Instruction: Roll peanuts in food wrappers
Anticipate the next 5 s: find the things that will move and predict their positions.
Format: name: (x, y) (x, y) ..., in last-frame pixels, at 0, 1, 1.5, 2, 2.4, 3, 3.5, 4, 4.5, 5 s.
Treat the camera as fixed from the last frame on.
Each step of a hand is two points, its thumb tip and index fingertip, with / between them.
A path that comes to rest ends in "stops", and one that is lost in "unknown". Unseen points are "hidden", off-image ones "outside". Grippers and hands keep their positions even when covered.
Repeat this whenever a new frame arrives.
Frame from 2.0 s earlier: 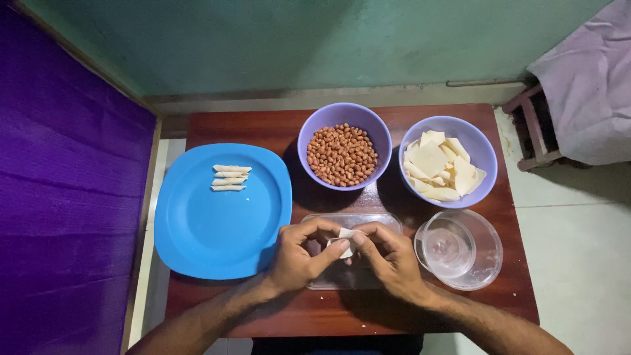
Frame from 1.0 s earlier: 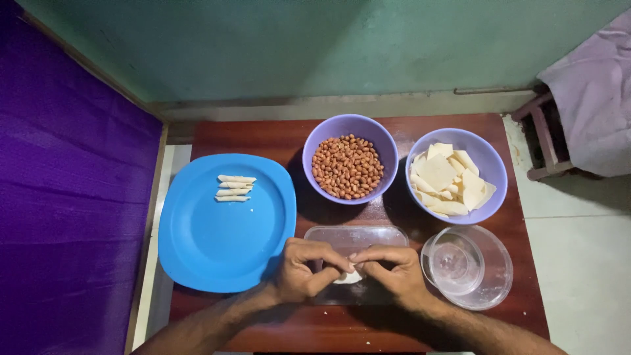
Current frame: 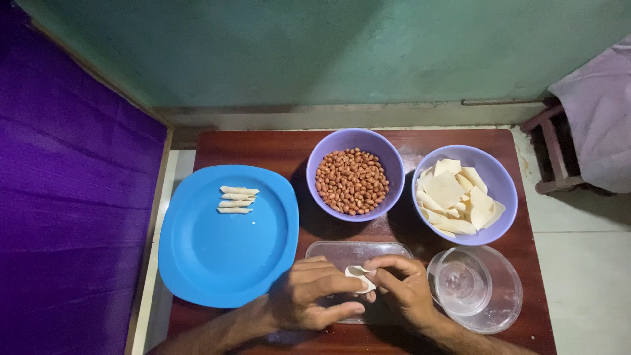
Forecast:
small white square food wrapper: (360, 279) (363, 266) (359, 271) (359, 284) (359, 279) (359, 282) (359, 286) (355, 282) (349, 285) (355, 286)
left hand: (362, 305)/(362, 288) (362, 284)/(361, 281) (364, 290)/(363, 287) (361, 290)/(367, 276) (357, 284)/(352, 279) (353, 284)/(349, 282) (355, 291)/(351, 290) (351, 276)/(349, 269) (343, 275)/(350, 271) (348, 277)/(355, 275)
right hand: (369, 271)/(364, 271) (363, 272)/(356, 291) (365, 273)/(363, 271) (363, 276)/(356, 272) (366, 277)/(361, 275) (370, 280)/(362, 276) (369, 281)/(362, 277) (365, 281)/(362, 263) (364, 278)/(357, 274) (356, 282)/(348, 263)

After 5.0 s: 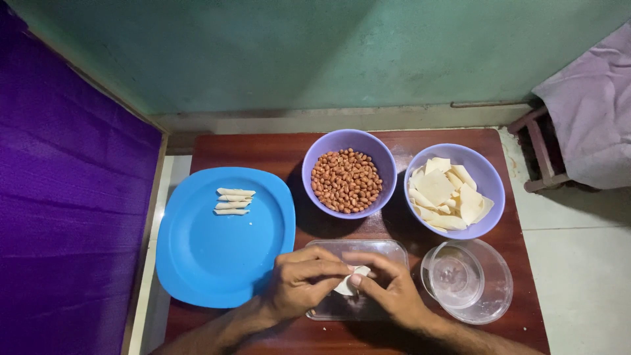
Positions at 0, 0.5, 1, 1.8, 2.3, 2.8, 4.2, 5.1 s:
small white square food wrapper: (351, 281) (353, 282) (355, 278) (350, 265) (354, 265) (358, 280) (356, 283) (352, 281)
left hand: (344, 272)/(350, 269) (350, 288)/(353, 283) (351, 286)/(348, 283) (355, 282)/(346, 284) (355, 290)/(348, 272) (353, 290)/(353, 285) (350, 280)/(351, 268) (344, 276)/(350, 272)
right hand: (352, 278)/(343, 259) (359, 275)/(351, 272) (360, 275)/(353, 271) (358, 274)/(352, 255) (365, 265)/(352, 259) (364, 272)/(359, 266) (362, 290)/(357, 285) (363, 283)/(356, 283)

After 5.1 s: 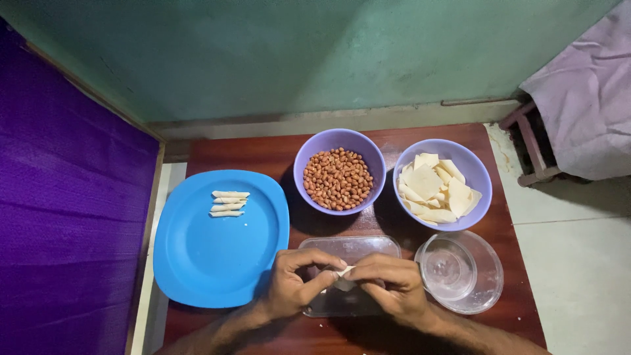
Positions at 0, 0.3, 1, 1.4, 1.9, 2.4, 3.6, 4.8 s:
small white square food wrapper: (344, 276) (346, 277) (348, 278) (344, 275) (349, 277) (343, 253) (345, 272) (342, 281)
left hand: (336, 272)/(342, 268) (335, 276)/(340, 270) (333, 283)/(343, 282) (334, 273)/(342, 266) (327, 284)/(344, 291) (333, 256)/(334, 238) (333, 281)/(333, 281) (344, 296)/(329, 285)
right hand: (355, 278)/(348, 278) (355, 279)/(352, 262) (355, 276)/(352, 272) (354, 272)/(351, 280) (353, 271)/(348, 270) (356, 263)/(349, 234) (357, 275)/(353, 262) (317, 170)/(323, 175)

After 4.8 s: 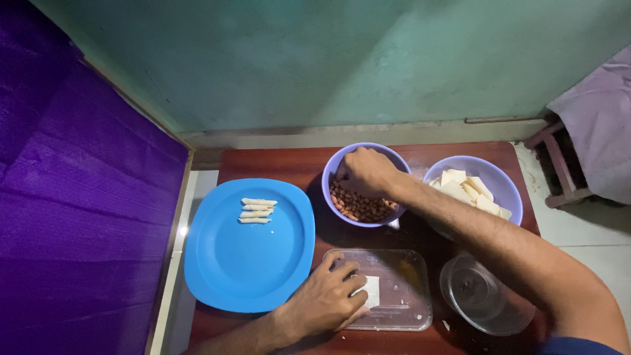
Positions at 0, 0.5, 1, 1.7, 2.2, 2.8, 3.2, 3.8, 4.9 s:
small white square food wrapper: (368, 292) (369, 292) (372, 291) (371, 279) stops
left hand: (369, 307)/(355, 295) (370, 310)/(356, 296) (366, 303)/(356, 299) (363, 298)/(356, 294) (361, 297)/(358, 293) (365, 299)/(357, 296) (367, 295)/(361, 294) stops
right hand: (344, 181)/(350, 186) (353, 173)/(368, 181) (397, 265)/(385, 255) (379, 297)/(371, 293) (377, 303)/(368, 298) (375, 301)/(371, 296) (374, 303)/(365, 295) (375, 301)/(368, 292) (381, 298)/(377, 294)

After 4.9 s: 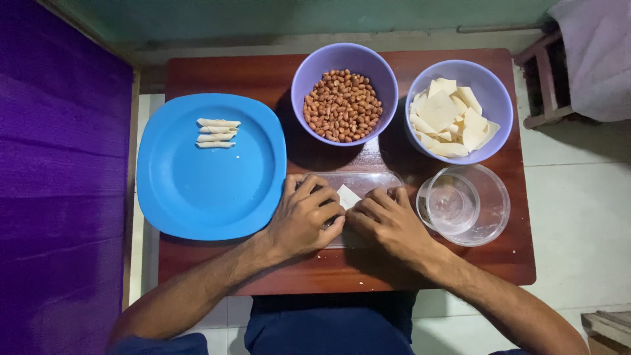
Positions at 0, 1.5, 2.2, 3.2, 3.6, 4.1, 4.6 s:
left hand: (344, 214)/(339, 215) (345, 208)/(341, 210) (346, 208)/(342, 209) (343, 203)/(340, 204) (344, 202)/(341, 202) (343, 200)/(341, 200) (342, 196)/(340, 197)
right hand: (357, 219)/(353, 216) (352, 212)/(349, 211) (354, 213)/(351, 211) (352, 210)/(347, 207) (356, 207)/(351, 202) stops

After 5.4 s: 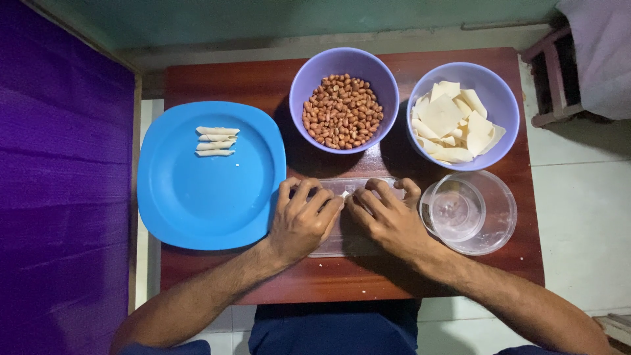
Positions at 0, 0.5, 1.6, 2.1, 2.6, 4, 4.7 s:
small white square food wrapper: (345, 195) (344, 193) (328, 199) (311, 187) (312, 184) (314, 185) (317, 190)
left hand: (340, 203)/(340, 202) (340, 199)/(338, 201) (334, 212)/(336, 209) (319, 194)/(324, 192) (319, 191)/(324, 191) (317, 193)/(323, 191) (318, 193)/(319, 196)
right hand: (354, 207)/(355, 208) (353, 206)/(350, 206) (344, 209)/(343, 203) (328, 203)/(322, 199) (324, 210)/(323, 191) (320, 221)/(327, 187) (427, 242)/(465, 219)

